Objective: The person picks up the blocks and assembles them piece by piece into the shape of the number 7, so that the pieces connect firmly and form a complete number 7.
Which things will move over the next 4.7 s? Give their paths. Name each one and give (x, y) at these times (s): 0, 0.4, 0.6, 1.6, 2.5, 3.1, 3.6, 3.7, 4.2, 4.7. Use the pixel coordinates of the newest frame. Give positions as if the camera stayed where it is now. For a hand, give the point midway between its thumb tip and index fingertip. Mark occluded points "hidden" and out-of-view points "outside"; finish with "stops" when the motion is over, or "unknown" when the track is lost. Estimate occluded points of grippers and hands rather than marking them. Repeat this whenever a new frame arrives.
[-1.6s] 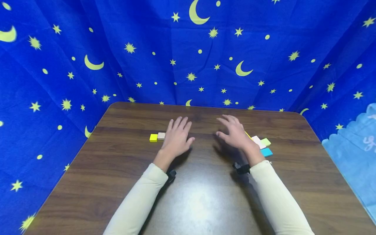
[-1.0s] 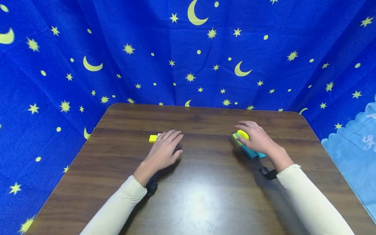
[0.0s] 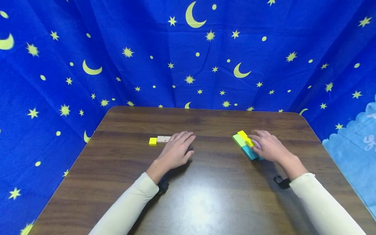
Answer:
light green block: (239, 140) (239, 140) (239, 140) (239, 140) (238, 140) (237, 148) (236, 151) stops
left hand: (193, 144) (204, 143) (209, 143) (231, 148) (236, 149) (233, 148) (236, 153) (235, 153) (237, 153) (238, 151)
right hand: (249, 142) (252, 144) (252, 145) (247, 152) stops

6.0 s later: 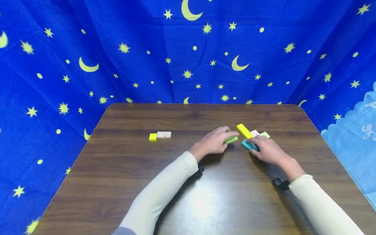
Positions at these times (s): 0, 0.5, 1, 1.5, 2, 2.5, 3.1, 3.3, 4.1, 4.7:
light green block: (231, 140) (227, 141) (214, 145) (197, 155) (193, 158) (191, 160) (193, 160) stops
left hand: (231, 140) (228, 141) (215, 146) (199, 155) (194, 160) stops

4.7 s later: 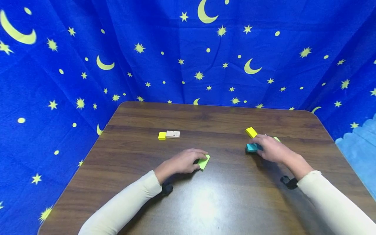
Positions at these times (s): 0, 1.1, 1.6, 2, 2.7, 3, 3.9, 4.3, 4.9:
teal block: (253, 148) (240, 129) (226, 134) (216, 141) (212, 148) stops
right hand: (252, 147) (240, 128) (227, 134) (216, 141) (211, 147) stops

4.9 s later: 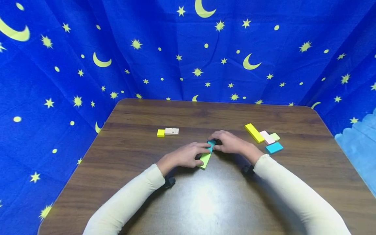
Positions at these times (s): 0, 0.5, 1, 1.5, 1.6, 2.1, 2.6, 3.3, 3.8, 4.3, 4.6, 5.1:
right hand: (209, 144) (209, 145) (220, 142) (256, 128) (259, 127) (269, 134) (274, 146) (274, 154) (269, 154) (275, 151) (275, 150) (273, 146)

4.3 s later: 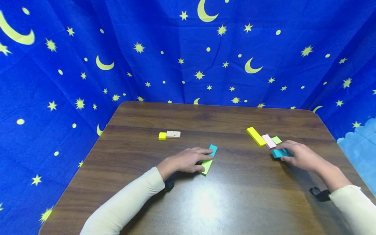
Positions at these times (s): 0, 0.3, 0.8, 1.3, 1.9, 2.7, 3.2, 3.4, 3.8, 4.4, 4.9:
teal block: (281, 153) (280, 152) (279, 149) (275, 140) (252, 133) (220, 139) (218, 141) (217, 143) stops
right hand: (277, 154) (277, 153) (275, 150) (271, 142) (248, 133) (219, 140) (216, 141) stops

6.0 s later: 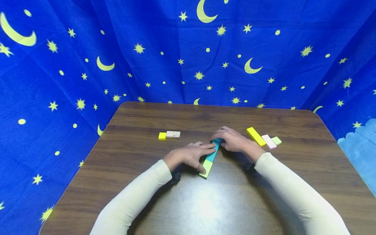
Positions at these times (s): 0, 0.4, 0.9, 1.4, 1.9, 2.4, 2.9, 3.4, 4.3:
long yellow block: (256, 136) (256, 136) (256, 136) (256, 137) (250, 139) (248, 139) (246, 140) (244, 138) (229, 133)
right hand: (216, 141) (238, 133) (257, 133) (255, 135) (249, 139) (246, 140) (245, 139) (243, 136) (227, 132)

